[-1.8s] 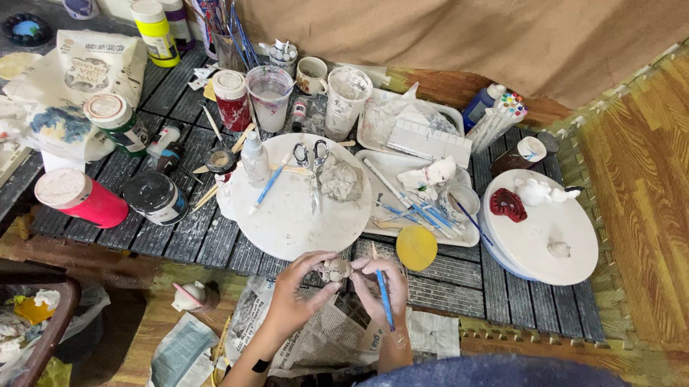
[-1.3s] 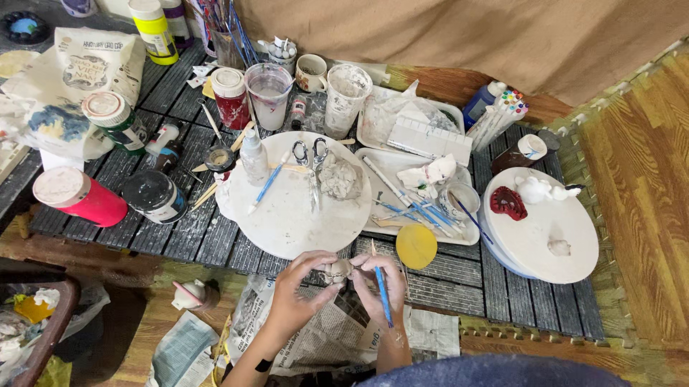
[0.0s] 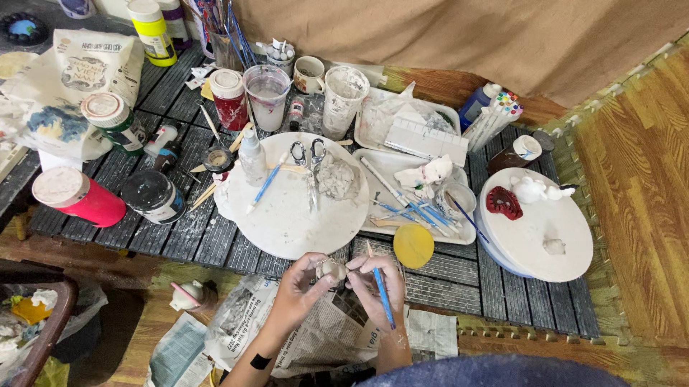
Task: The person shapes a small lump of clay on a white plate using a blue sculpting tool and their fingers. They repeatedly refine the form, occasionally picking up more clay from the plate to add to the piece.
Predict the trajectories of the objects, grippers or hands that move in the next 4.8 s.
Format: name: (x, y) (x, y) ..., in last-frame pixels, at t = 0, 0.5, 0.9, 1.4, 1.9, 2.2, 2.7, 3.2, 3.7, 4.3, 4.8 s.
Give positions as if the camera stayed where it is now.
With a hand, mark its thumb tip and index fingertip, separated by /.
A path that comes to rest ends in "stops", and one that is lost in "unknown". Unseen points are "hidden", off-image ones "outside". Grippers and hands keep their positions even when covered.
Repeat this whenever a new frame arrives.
small grey clay figure: (331, 270) (332, 271) (333, 273) (325, 272) (328, 279) (330, 279) (330, 282) (332, 282) (333, 286) stops
blue sculpting tool: (382, 290) (380, 293) (380, 294) (392, 277) (381, 284) (381, 283) (381, 280) (383, 274) (381, 276) (383, 295) (387, 301)
left hand: (333, 278)/(331, 263) (334, 278)/(334, 266) (332, 276)/(334, 274) (311, 263)/(334, 273) (316, 267)/(337, 276) (317, 266)/(340, 277) (319, 271)/(339, 278) (324, 280)/(333, 271) (325, 282)/(337, 278) (326, 280)/(337, 280) (330, 285)/(338, 288)
right hand: (352, 275)/(364, 268) (351, 276)/(364, 270) (353, 277)/(363, 271) (376, 274)/(369, 271) (368, 282)/(365, 279) (365, 283)/(363, 277) (364, 281)/(361, 278) (368, 277)/(364, 276) (374, 283)/(368, 285) (349, 284)/(360, 276) (351, 287)/(361, 282)

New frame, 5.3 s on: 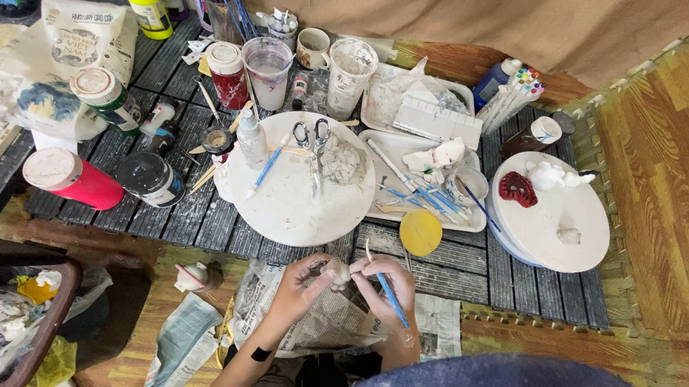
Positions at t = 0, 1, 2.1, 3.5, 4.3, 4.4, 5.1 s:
small grey clay figure: (339, 273) (340, 268) (343, 272) (327, 258) (332, 254) (331, 253) (315, 249)
blue sculpting tool: (389, 290) (391, 283) (391, 286) (374, 289) (356, 293) (354, 294) (373, 207)
left hand: (334, 273)/(340, 272) (343, 284)/(333, 254) (351, 290)/(336, 262) (324, 265)/(330, 253) (338, 267)/(319, 250) (337, 264)/(318, 250) (310, 250)/(327, 242)
right hand: (353, 276)/(368, 269) (361, 274)/(372, 263) (365, 273)/(373, 262) (359, 277)/(358, 258) (343, 267)/(353, 264) (342, 268)/(349, 266) (363, 191)/(373, 185)

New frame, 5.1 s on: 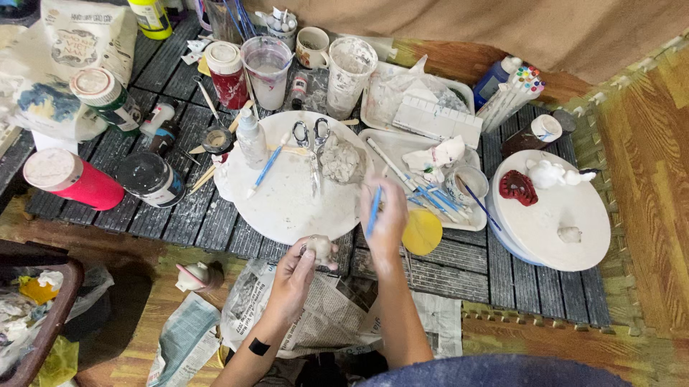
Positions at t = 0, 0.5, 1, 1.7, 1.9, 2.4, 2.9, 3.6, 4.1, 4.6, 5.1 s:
small grey clay figure: (317, 248) (311, 255) (319, 261) (323, 263) (323, 264) (323, 262) (325, 260) (330, 262) (334, 262) stops
blue sculpting tool: (375, 206) (359, 194) (371, 280) (367, 283) (371, 283) (367, 282) (377, 274) (378, 274) stops
left hand: (311, 249)/(328, 242) (297, 245)/(324, 253) (306, 249)/(327, 259) (312, 256)/(328, 262) (312, 256)/(328, 262) (317, 259)/(327, 259) (329, 270)/(322, 249) (340, 276)/(324, 250) (341, 277)/(327, 257) (339, 278)/(331, 259) (338, 276)/(335, 265)
right hand: (364, 190)/(374, 184) (336, 184)/(357, 174) (339, 259)/(335, 248) (337, 264)/(336, 253) (340, 263)/(338, 254) (337, 261)/(335, 252) (345, 260)/(346, 248) (351, 257)/(349, 247) (350, 258)/(350, 250) stops

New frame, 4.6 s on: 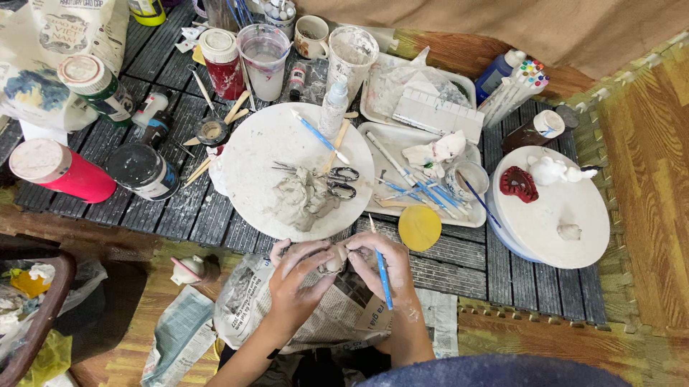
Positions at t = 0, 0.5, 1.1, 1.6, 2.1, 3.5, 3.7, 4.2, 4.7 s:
small grey clay figure: (335, 258) (337, 259) (338, 258) (322, 252) (322, 251) (310, 252) (285, 236) (249, 215) (302, 239)
blue sculpting tool: (382, 270) (382, 270) (387, 267) (359, 295) (372, 280) (387, 281) (387, 251) (341, 198) (390, 251)
left hand: (337, 273)/(329, 255) (336, 272)/(333, 261) (335, 277)/(331, 265) (331, 269)/(315, 240) (322, 264)/(318, 236) (323, 265)/(307, 239) (284, 241)/(290, 224) (236, 218)/(252, 208) (313, 251)/(302, 225)
right hand: (350, 255)/(352, 244) (351, 255)/(353, 246) (358, 255)/(355, 244) (338, 273)/(343, 242) (348, 259)/(343, 236) (377, 254)/(365, 239) (365, 232)/(367, 228) (332, 189)/(331, 187) (366, 235)/(365, 230)

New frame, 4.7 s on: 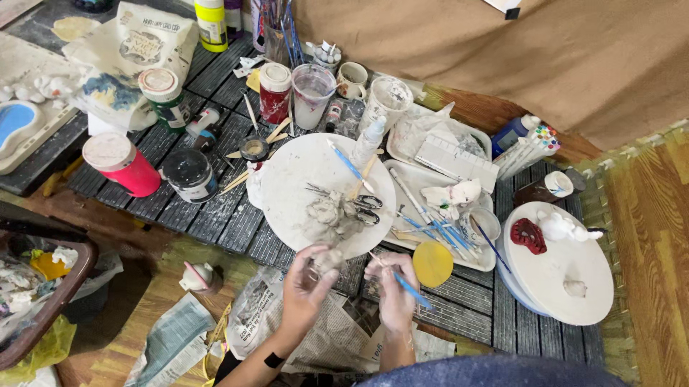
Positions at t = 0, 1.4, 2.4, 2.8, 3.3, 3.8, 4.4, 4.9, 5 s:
small grey clay figure: (327, 260) (330, 270) (316, 262) (280, 245) (292, 248) (308, 258) (331, 275) stops
blue sculpting tool: (405, 284) (387, 286) (396, 277) (376, 232) (383, 242) (385, 265) (383, 277) stops
left hand: (337, 273)/(329, 248) (334, 285)/(328, 270) (327, 275)/(312, 255) (290, 256)/(273, 237) (302, 259)/(286, 238) (319, 268)/(304, 247) (335, 288)/(327, 269) stops
right hand: (384, 266)/(383, 261) (356, 285)/(360, 278) (368, 272)/(368, 269) (348, 228)/(349, 225) (355, 232)/(356, 227) (359, 264)/(355, 265) (360, 280)/(359, 277) stops

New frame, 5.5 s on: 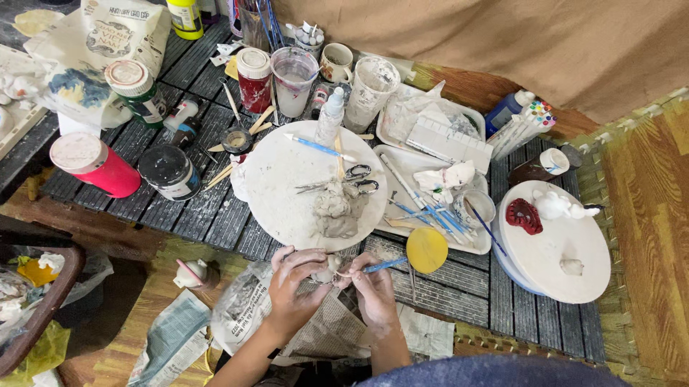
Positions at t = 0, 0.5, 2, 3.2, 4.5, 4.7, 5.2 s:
small grey clay figure: (327, 269) (329, 271) (341, 278) (340, 281) (340, 278) (337, 274) (329, 268)
blue sculpting tool: (378, 267) (379, 263) (394, 299) (393, 296) (389, 302) (394, 304) (368, 313)
left hand: (331, 279)/(320, 269) (335, 281)/(321, 269) (340, 291)/(339, 281) (346, 292)/(339, 278) (342, 290)/(338, 275) (344, 289)/(334, 267) (339, 285)/(327, 259)
right hand: (356, 272)/(354, 269) (358, 269)/(356, 267) (357, 277)/(365, 270) (357, 281)/(366, 272) (358, 274)/(365, 269) (366, 275)/(371, 269) (348, 290)/(359, 277)

